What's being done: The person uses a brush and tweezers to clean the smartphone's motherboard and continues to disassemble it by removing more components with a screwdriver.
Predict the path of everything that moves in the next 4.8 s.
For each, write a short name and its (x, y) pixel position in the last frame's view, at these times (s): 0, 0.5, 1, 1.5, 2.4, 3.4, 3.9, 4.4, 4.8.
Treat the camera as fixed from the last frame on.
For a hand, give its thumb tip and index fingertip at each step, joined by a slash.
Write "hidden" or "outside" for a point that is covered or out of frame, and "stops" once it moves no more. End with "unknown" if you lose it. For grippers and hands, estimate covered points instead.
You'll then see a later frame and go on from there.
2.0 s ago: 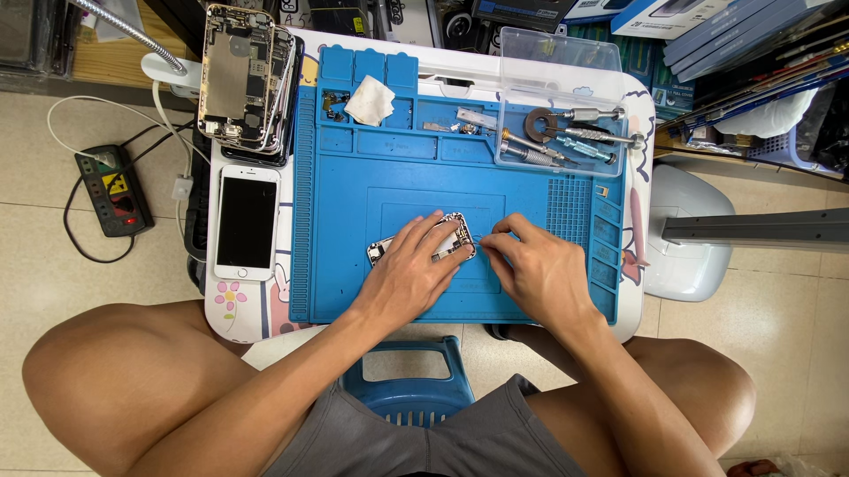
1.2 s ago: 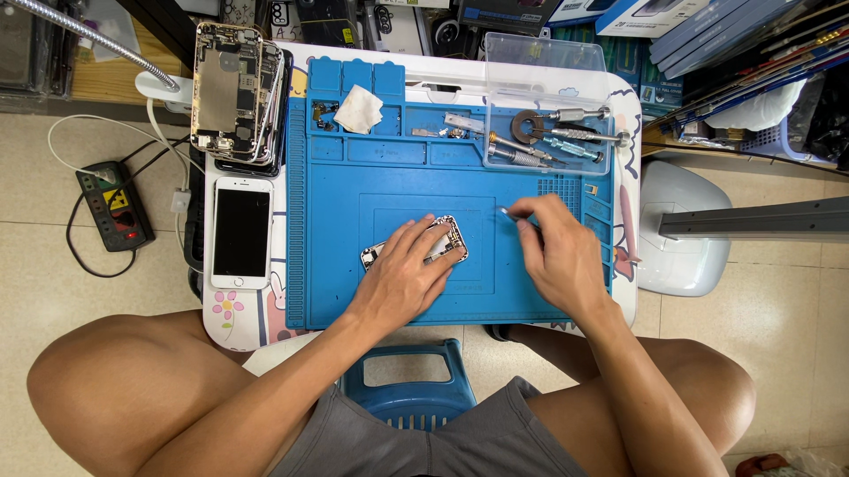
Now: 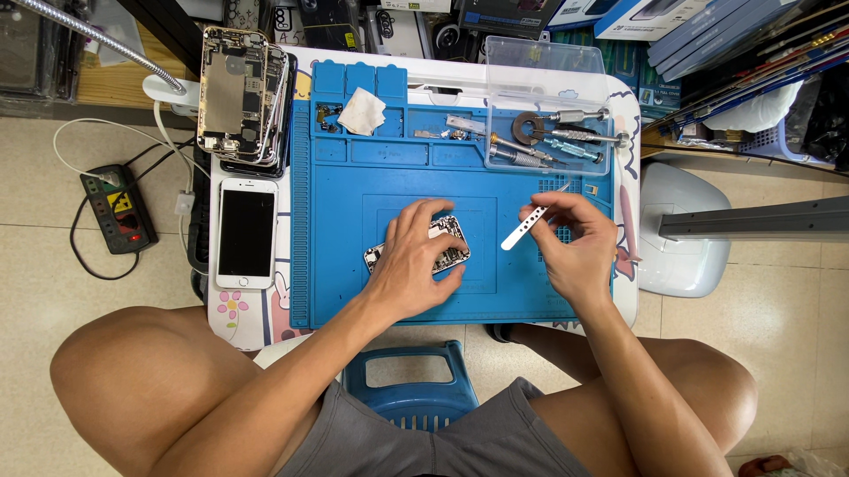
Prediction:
metal tweezers: (533, 219) (530, 217) (513, 229) (516, 229) (510, 243) (508, 245) (505, 246) (517, 240) (516, 237)
left hand: (458, 269)/(459, 254) (459, 268)/(461, 250) (453, 249)/(457, 226) (450, 245)/(455, 227) (451, 250)/(455, 232) (450, 253)/(456, 233) (454, 257)/(457, 234) (461, 257)/(463, 243) (459, 249)/(461, 251)
right hand: (522, 211)/(531, 197) (507, 216)/(504, 216) (496, 230)/(492, 230) (497, 231)/(491, 230) (496, 247)/(490, 245) (495, 252)/(488, 250) (496, 251)/(487, 248) (497, 242)/(490, 247) (488, 241)/(484, 236)

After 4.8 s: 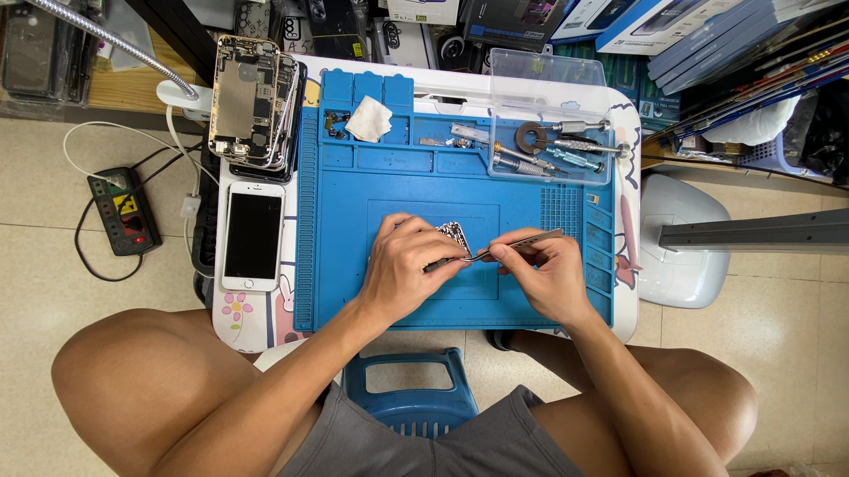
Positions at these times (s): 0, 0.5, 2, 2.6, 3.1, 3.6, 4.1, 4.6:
metal tweezers: (519, 244) (547, 224) (516, 215) stops
silver precision screwdriver: (576, 127) (576, 127) hidden hidden (563, 138) (514, 239) (514, 258) (515, 251)
left hand: (462, 255)/(464, 256) (459, 248)/(465, 250) (446, 242)/(450, 241) stops
right hand: (491, 247)/(487, 242) (520, 224)/(518, 219) (569, 142)/(574, 137) (556, 153)/(571, 154) (554, 143)/(565, 141) (530, 215)/(536, 198) (510, 218)/(514, 250) (488, 250)/(488, 257)

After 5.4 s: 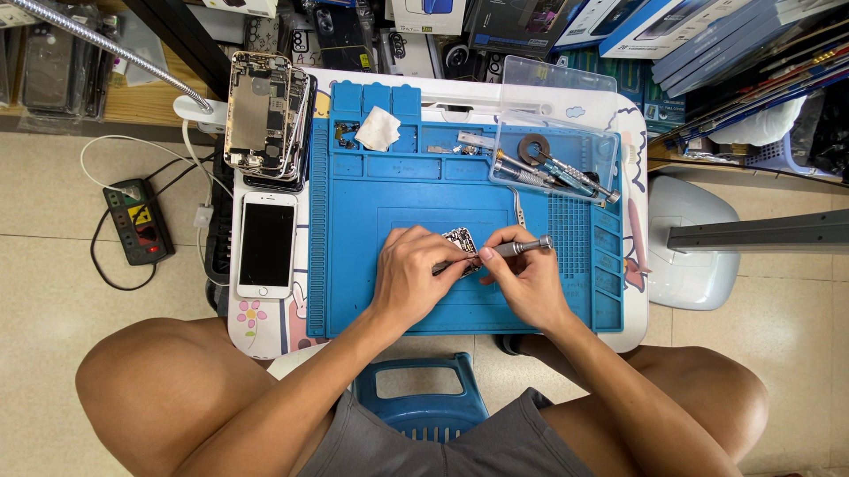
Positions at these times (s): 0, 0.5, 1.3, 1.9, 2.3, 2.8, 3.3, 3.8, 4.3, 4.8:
silver precision screwdriver: (512, 249) (512, 247) (522, 233) (603, 146) (597, 143) (600, 143) (589, 164) (590, 158) (578, 155) (553, 185)
white cleaning cloth: (378, 129) (378, 129) (378, 129) (378, 129) (378, 129) (378, 129) (378, 129) (381, 130) (383, 122) (398, 149)
left hand: (466, 257)/(467, 257) (465, 258)/(465, 255) (439, 239)/(444, 233) (444, 247)/(447, 243) (447, 251)/(449, 244) (406, 182)/(400, 155) (407, 172)/(387, 148) (404, 168)/(376, 145) (404, 160)/(380, 135) (407, 169)/(383, 127)
right hand: (483, 251)/(483, 251) (481, 249)/(483, 248) (527, 219)/(501, 230) (595, 132)/(588, 136) (585, 133)/(581, 136) (586, 135)/(585, 129) (573, 164)/(572, 152) (578, 154)/(576, 144) (566, 150)/(564, 141) (570, 180)/(556, 174)

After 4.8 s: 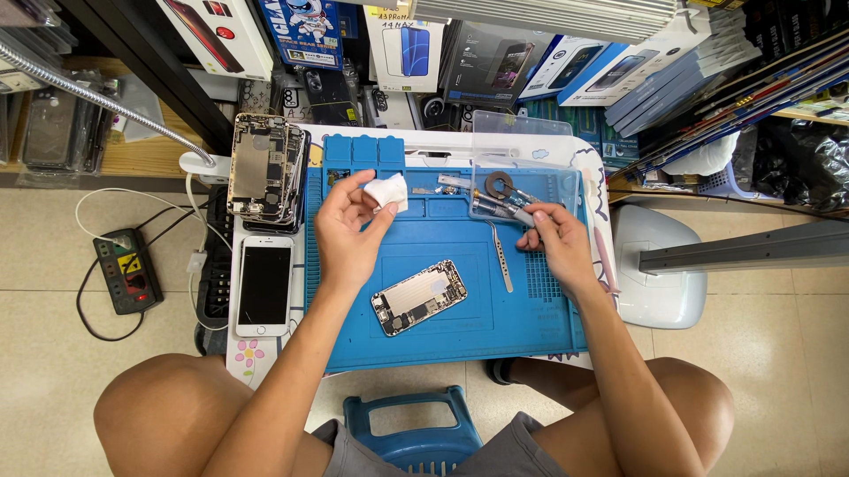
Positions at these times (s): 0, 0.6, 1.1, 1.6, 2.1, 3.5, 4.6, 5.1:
silver precision screwdriver: (525, 217) (510, 195) (519, 194) (521, 194) (524, 194) (473, 239) (472, 260) (466, 261)
white cleaning cloth: (386, 192) (404, 221) (410, 214) (413, 218) (406, 223) (423, 221) (434, 243) (433, 246)
left hand: (394, 209)/(372, 173) (408, 229)/(386, 193) (401, 215)/(395, 194) (405, 220)/(396, 200) (405, 233)/(398, 205) (406, 214)/(421, 209) (433, 243)/(412, 226) (432, 243)/(409, 232)
right hand: (540, 213)/(527, 208) (511, 193)/(509, 182) (523, 191)/(515, 180) (526, 191)/(516, 183) (525, 190)/(520, 182) (476, 233)/(462, 226) (466, 248)/(464, 268) (475, 249)/(474, 278)

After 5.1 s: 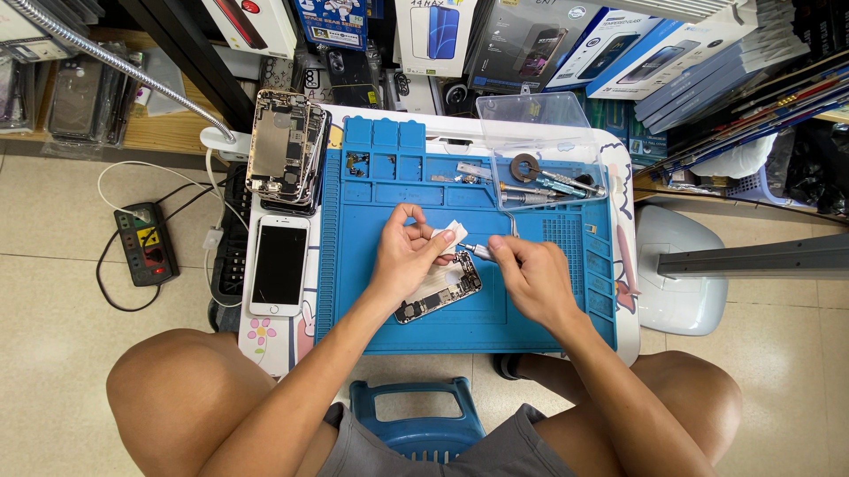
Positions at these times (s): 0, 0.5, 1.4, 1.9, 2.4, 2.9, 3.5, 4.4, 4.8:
silver precision screwdriver: (486, 253) (494, 253) (510, 244) (511, 245) (520, 250) (531, 238) (549, 222) (511, 275) (508, 272)
white cleaning cloth: (452, 236) (449, 233) (447, 220) (453, 220) (439, 210) (419, 194) (388, 167) stops
left hand: (451, 233)/(428, 220) (446, 230)/(421, 233) (440, 216)/(430, 215) (451, 227)/(446, 202) (443, 219)/(432, 196) (419, 205)/(417, 191) (416, 203)/(414, 189) (447, 287)/(456, 256) (445, 286)/(456, 256)
right hand: (495, 241)/(492, 271) (482, 247)/(480, 257) (502, 240)/(494, 242) (500, 238)/(495, 239) (500, 253)/(507, 239) (508, 242)/(515, 228) (524, 228)/(534, 215) (488, 272)/(483, 270) (486, 271)/(483, 271)

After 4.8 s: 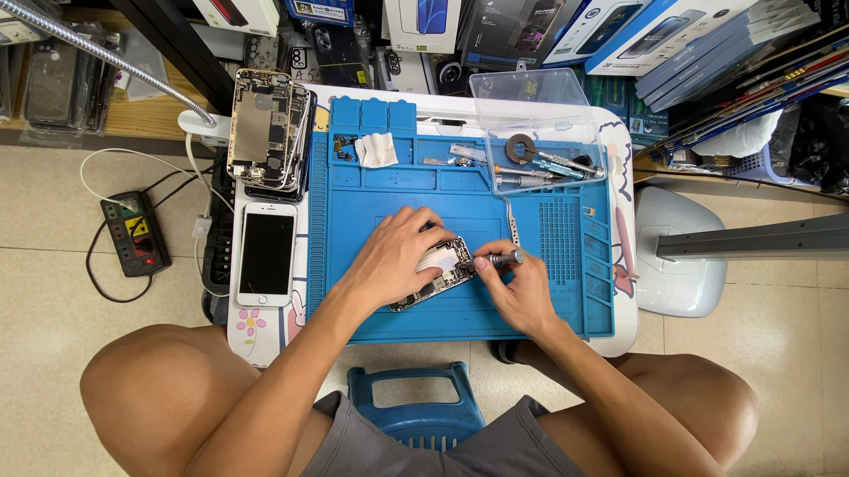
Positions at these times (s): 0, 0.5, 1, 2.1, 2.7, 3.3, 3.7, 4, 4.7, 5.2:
metal tweezers: (512, 228) (512, 228) (512, 228) (512, 228) (512, 228) (505, 226) (513, 249) (505, 238) (466, 260) (464, 260)
silver precision screwdriver: (499, 258) (497, 259) (497, 259) (564, 227) (528, 222) (513, 218) (513, 218) (513, 218) hidden hidden
left hand: (437, 273)/(448, 242) (436, 274)/(449, 243) (437, 273)/(448, 243) (448, 266)/(447, 267) (452, 259)/(447, 262) (443, 260)/(439, 258) (440, 298)/(439, 262) (441, 297)/(448, 254) stops
right hand: (479, 256)/(476, 257) (478, 257)/(474, 259) (479, 256)/(474, 256) (544, 212)/(540, 208) (542, 245)/(535, 244) (511, 233)/(518, 234) (505, 253)/(501, 231) (493, 242)/(490, 252) (463, 261)/(458, 261) (462, 261)/(457, 261)

